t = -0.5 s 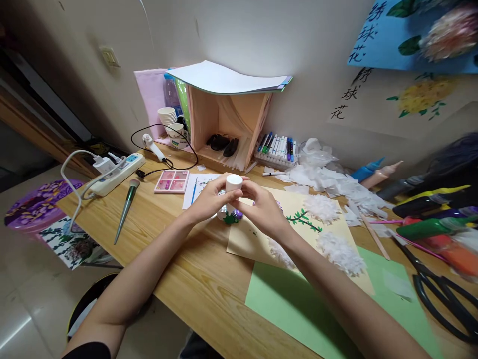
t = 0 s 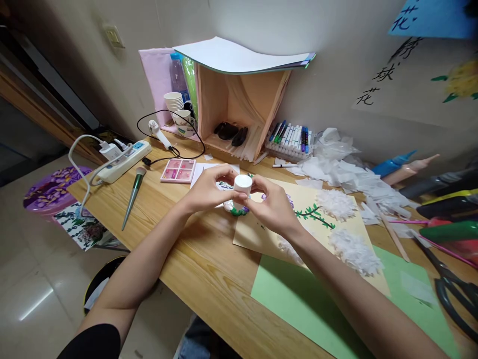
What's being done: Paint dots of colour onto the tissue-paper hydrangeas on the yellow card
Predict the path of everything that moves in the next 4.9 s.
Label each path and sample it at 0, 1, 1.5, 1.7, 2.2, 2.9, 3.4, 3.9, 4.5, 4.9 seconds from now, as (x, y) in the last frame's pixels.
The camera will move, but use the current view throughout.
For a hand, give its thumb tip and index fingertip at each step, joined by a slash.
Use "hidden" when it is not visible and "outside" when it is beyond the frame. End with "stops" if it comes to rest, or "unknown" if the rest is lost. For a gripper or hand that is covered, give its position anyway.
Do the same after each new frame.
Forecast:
white paint squeeze bottle: (242, 188) (243, 189) (244, 190) (244, 190) (244, 190) (271, 168) (300, 154) (449, 163) (459, 183) (435, 193)
left hand: (248, 196)/(239, 186) (247, 193)/(236, 191) (243, 192)/(234, 193) (243, 192)/(234, 192) (243, 192)/(234, 192) (225, 159)/(234, 163) (321, 161)/(314, 150) outside outside outside/(472, 185)
right hand: (238, 197)/(240, 191) (245, 196)/(244, 197) (246, 196)/(244, 198) (246, 196)/(243, 198) (245, 196)/(243, 197) (269, 165)/(272, 162) (321, 162)/(306, 152) outside/(457, 173) unknown

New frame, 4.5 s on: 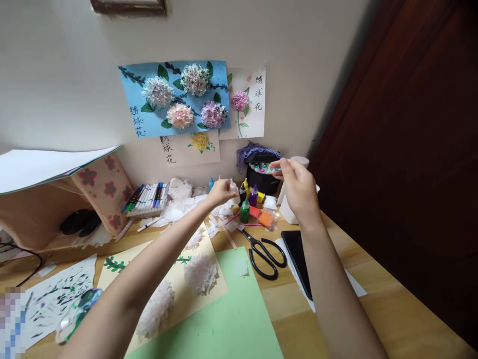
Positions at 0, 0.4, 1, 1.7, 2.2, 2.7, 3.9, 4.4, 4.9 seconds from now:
flower-shaped paint palette: (78, 314) (78, 314) (78, 314) (78, 314) (78, 314) (78, 314) (86, 300) (91, 302) (93, 302)
white paint squeeze bottle: (234, 192) (237, 199) (243, 206) stops
thin blue paintbrush: (24, 317) (24, 317) (7, 358) (58, 309) (64, 265) (27, 288) (103, 275) (107, 285) (107, 286)
left hand: (239, 187)/(237, 183) (242, 195)/(240, 190) (19, 313)/(2, 332) (25, 341)/(22, 350) (41, 293)/(53, 293) (101, 256)/(115, 265) (61, 315)/(62, 316) (70, 317)/(70, 316) (71, 315)/(72, 315)
right hand: (282, 159)/(272, 165) (266, 164)/(255, 172) (130, 244)/(138, 247) (31, 343)/(3, 348) (40, 300)/(30, 301) (5, 295)/outside (64, 287)/(80, 294) (72, 298)/(84, 305) (73, 298)/(85, 307)

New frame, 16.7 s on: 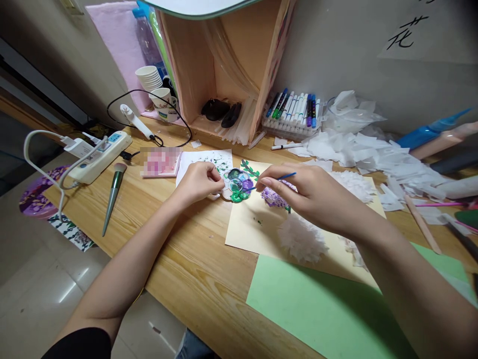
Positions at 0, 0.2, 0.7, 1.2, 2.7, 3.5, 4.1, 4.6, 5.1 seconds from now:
flower-shaped paint palette: (237, 185) (237, 186) (237, 186) (236, 186) (236, 185) (234, 183) (263, 192) stops
thin blue paintbrush: (270, 183) (271, 184) (278, 180) (274, 186) (284, 170) (336, 143) (367, 204) (291, 201) (287, 199)
left hand: (221, 184)/(220, 185) (221, 184)/(220, 185) (221, 184)/(220, 184) (220, 185)/(220, 185) (221, 184)/(220, 185) (220, 182)/(217, 183) (245, 191)/(237, 191) stops
right hand: (262, 181)/(262, 196) (264, 179)/(263, 195) (272, 180)/(266, 185) (277, 183)/(270, 188) (282, 159)/(280, 178) (338, 134)/(324, 146) (350, 233)/(347, 230) (291, 219)/(283, 223) (286, 215)/(282, 220)

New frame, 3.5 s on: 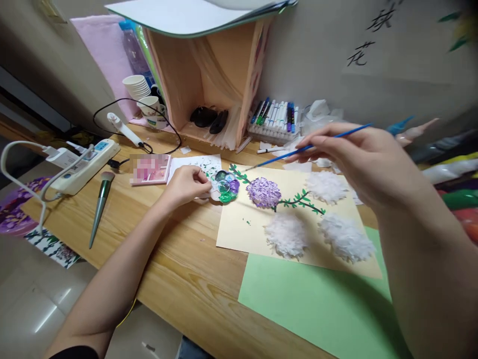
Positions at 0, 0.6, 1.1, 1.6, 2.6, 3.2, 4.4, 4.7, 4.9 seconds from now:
flower-shaped paint palette: (223, 186) (249, 193) (247, 194) (247, 195) (245, 195) (246, 195) (232, 210) stops
thin blue paintbrush: (306, 148) (333, 199) (274, 201) (270, 199) (268, 200) (275, 198) (284, 168) (343, 165) (458, 133)
left hand: (210, 186)/(207, 187) (233, 193)/(225, 194) (231, 194)/(225, 196) (231, 194)/(225, 197) (228, 194)/(223, 196) (228, 195)/(223, 197) (217, 201)/(216, 206) (220, 197)/(217, 203) (221, 189)/(215, 196)
right hand: (307, 139)/(297, 150) (322, 225)/(317, 222) (274, 217)/(267, 221) (270, 214)/(267, 218) (267, 216)/(264, 219) (273, 213)/(270, 218) (265, 189)/(287, 186) (324, 191)/(350, 191) (402, 153)/(426, 155)

